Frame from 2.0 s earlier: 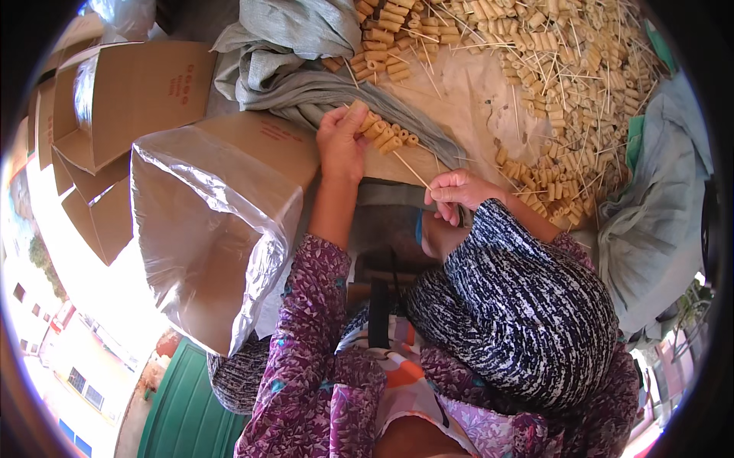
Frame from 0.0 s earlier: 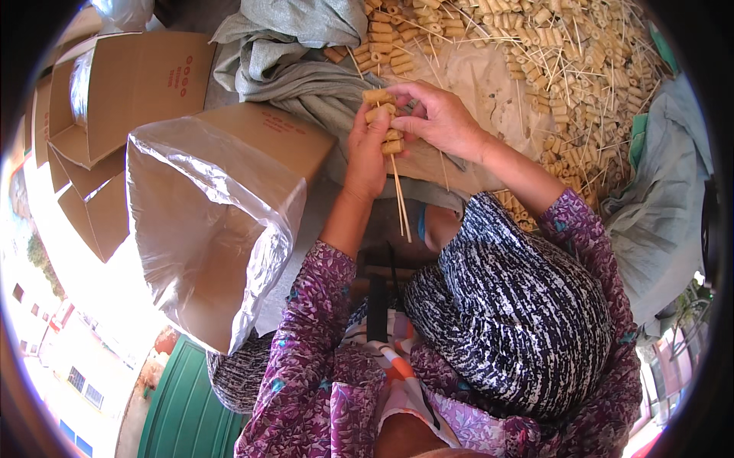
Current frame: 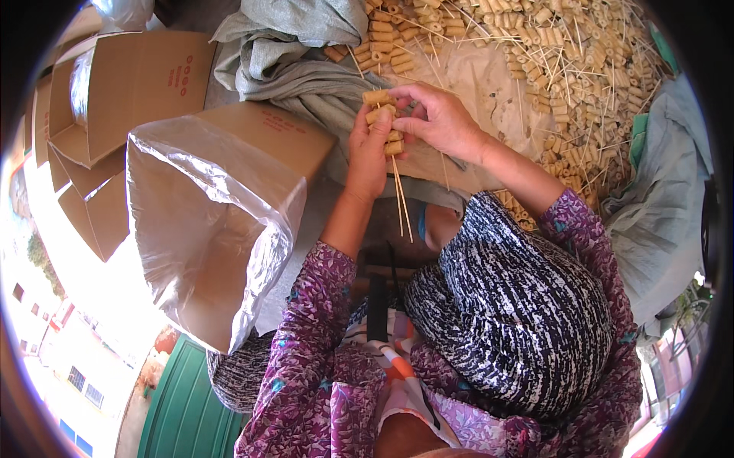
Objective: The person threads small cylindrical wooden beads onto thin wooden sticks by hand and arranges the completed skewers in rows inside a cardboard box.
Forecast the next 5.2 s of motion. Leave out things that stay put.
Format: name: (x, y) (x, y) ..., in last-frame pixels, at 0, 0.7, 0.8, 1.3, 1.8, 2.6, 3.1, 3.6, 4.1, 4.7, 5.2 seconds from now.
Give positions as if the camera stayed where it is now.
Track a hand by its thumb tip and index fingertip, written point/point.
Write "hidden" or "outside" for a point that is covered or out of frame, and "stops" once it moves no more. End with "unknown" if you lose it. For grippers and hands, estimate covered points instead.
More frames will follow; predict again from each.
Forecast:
bunch of bead skewers: (385, 127) (387, 133) (375, 130) (379, 124) (369, 111) (374, 129) (378, 110) (375, 120) (373, 120) (366, 117) (357, 232)
single bead skewer: hidden hidden hidden hidden hidden hidden hidden hidden (415, 48) (458, 37) (378, 99)
left hand: (380, 108)/(389, 100) (392, 122)/(390, 110) (383, 119)/(384, 107) (372, 112)/(381, 99) (360, 100)/(369, 85) (363, 116)/(377, 102) (359, 101)/(371, 85) (363, 108)/(374, 95) (355, 108)/(376, 96) (339, 113)/(358, 72) (355, 281)/(304, 112)
right hand: (398, 125)/(390, 87) (420, 117)/(405, 95) (438, 60)/(426, 47) (429, 16)/(420, 6) (382, 118)/(389, 102) (432, 35)/(421, 31) (387, 110)/(383, 102) (382, 125)/(389, 119) (427, 86)/(431, 89) (444, 105)/(440, 104) outside

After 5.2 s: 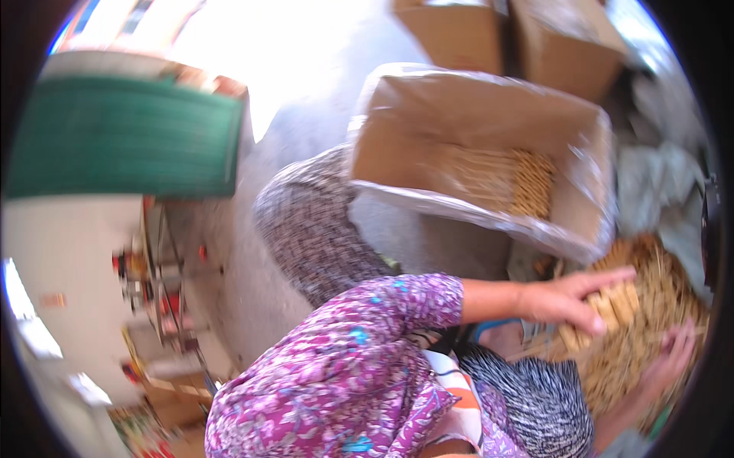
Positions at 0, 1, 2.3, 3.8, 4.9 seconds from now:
bunch of bead skewers: (600, 315) (332, 197) (332, 214) (358, 227) (357, 240)
single bead skewer: (606, 281) (455, 182) (450, 193) (468, 216) (464, 228)
left hand: (604, 330)/(632, 264) (297, 200)/(328, 147) (301, 216)/(332, 160) (332, 224)/(365, 178) (332, 235)/(362, 190)
right hand: (683, 321)/(685, 308) (476, 235)/(471, 235) (452, 215)/(451, 182) (452, 178)/(447, 186) (454, 213)/(447, 195)

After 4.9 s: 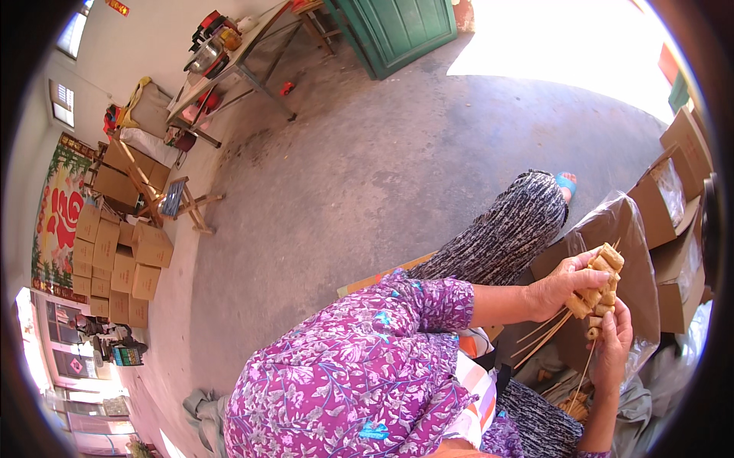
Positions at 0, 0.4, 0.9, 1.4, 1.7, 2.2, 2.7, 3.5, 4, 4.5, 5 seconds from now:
bunch of bead skewers: (595, 284) (603, 279) (587, 305) (583, 306) (577, 315) (581, 323) (579, 333) (584, 338) (644, 354) (636, 285) (589, 299)
single bead skewer: (598, 323) (607, 302) (592, 316) (589, 326) (581, 333) hidden hidden hidden hidden hidden hidden
left hand: (606, 276)/(617, 267) (603, 268)/(613, 264) (592, 287)/(600, 289) (587, 267)/(598, 288) (586, 284)/(594, 300) (586, 297)/(592, 310) (587, 319)/(593, 318) (584, 322)/(591, 333) (650, 256)/(655, 254) (611, 227)/(631, 224) (636, 249)/(655, 243)
right hand: (607, 315)/(605, 299) (612, 303)/(610, 288) (585, 321)/(593, 300) (584, 335)/(589, 324) (577, 331)/(580, 320) (575, 336)/(587, 328) (570, 344)/(593, 331) (570, 337)/(599, 338) (657, 336)/(656, 316) (633, 290)/(623, 281) (575, 313)/(595, 281)

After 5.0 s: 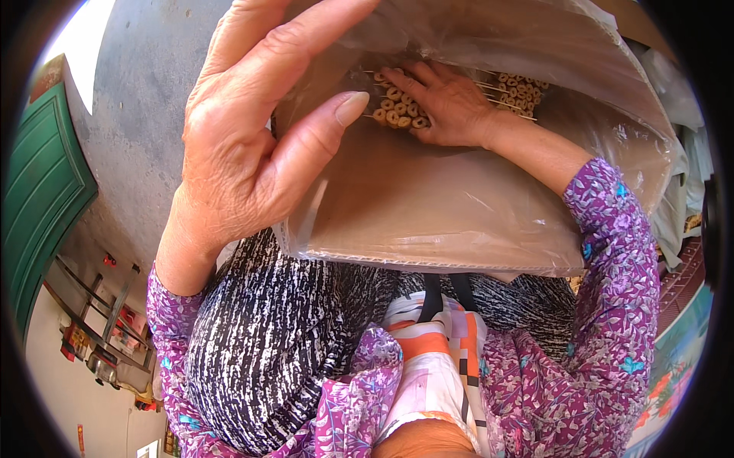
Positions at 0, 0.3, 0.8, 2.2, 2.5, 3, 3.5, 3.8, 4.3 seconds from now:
bunch of bead skewers: (407, 103) (387, 103) (380, 106) (395, 128) (395, 128) hidden hidden hidden hidden
left hand: (341, 90)/outside (329, 100)/outside (326, 101)/(339, 0) (380, 103)/(381, 22) (338, 78)/(352, 32) (235, 12)/outside (493, 239)/(516, 225) (488, 205)/(501, 187) (486, 195)/(493, 177)
right hand: (418, 126)/(382, 70) (391, 122)/(359, 76) (386, 117)/(364, 75) (450, 72)/(441, 36) (540, 74)/(528, 30) (587, 167)/(583, 157) (527, 144)/(532, 137) (516, 102)/(544, 101) (540, 140)/(552, 124)

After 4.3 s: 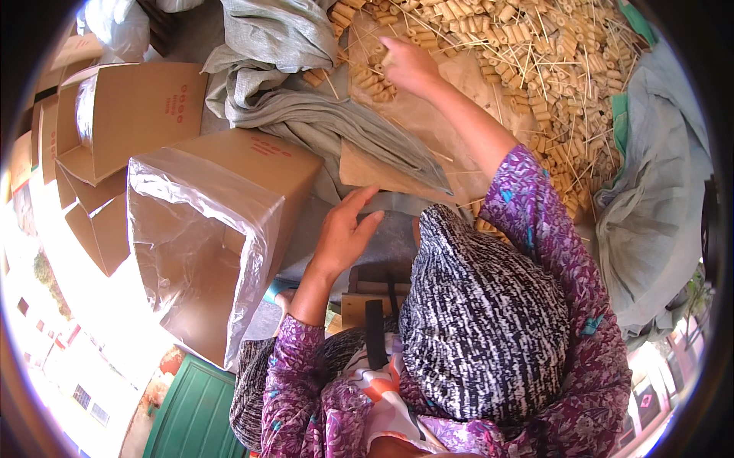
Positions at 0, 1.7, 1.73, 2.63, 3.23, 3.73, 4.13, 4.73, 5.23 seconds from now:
bunch of bead skewers: hidden (345, 137) (343, 138) (346, 167) (379, 173) (380, 175) (370, 162) (363, 158) (364, 157)
left hand: (378, 216)/(374, 188) (326, 128)/(321, 112) (322, 127)/(320, 111) (329, 152)/(338, 140) (348, 140)/(382, 141) (361, 155)/(385, 142) (371, 162)/(375, 135) (341, 140)/(368, 130) (335, 146)/(373, 138)
right hand: (391, 69)/(379, 39) (449, 103)/(438, 102) (448, 102)/(438, 101) (368, 81)/(373, 49) (396, 118)/(377, 99) (395, 180)/(372, 172) (423, 39)/(431, 28) (418, 95)/(411, 91) (374, 178)/(361, 170)

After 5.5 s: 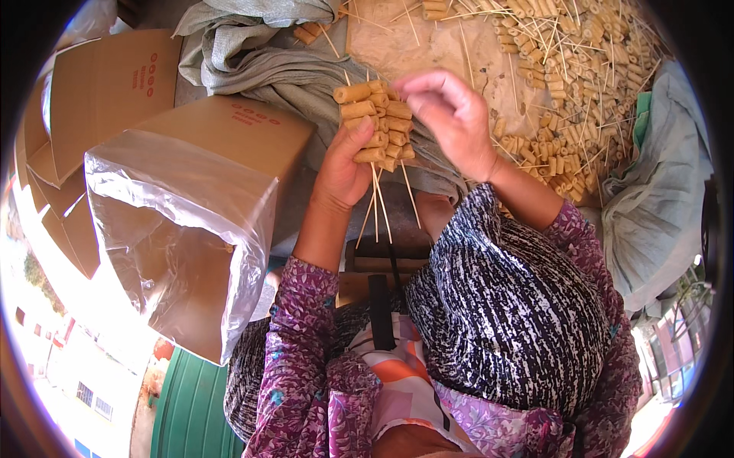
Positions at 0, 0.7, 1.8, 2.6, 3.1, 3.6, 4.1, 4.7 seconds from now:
bunch of bead skewers: (375, 126) (390, 128) (365, 131) (360, 125) (359, 123) (347, 126) (341, 128) (358, 124)
left hand: (365, 118)/(382, 100) (407, 134)/(377, 89) (335, 120)/(363, 102) (353, 141)/(359, 93) (360, 152)/(361, 97) (343, 138)/(348, 93) (330, 146)/(336, 95) (377, 156)/(361, 102)
right hand: (410, 99)/(402, 88) (388, 108)/(391, 94) (395, 77)/(369, 64) (395, 114)/(384, 84) (380, 91)/(376, 75) (361, 119)/(357, 64) (373, 115)/(359, 81) (382, 100)/(386, 66)

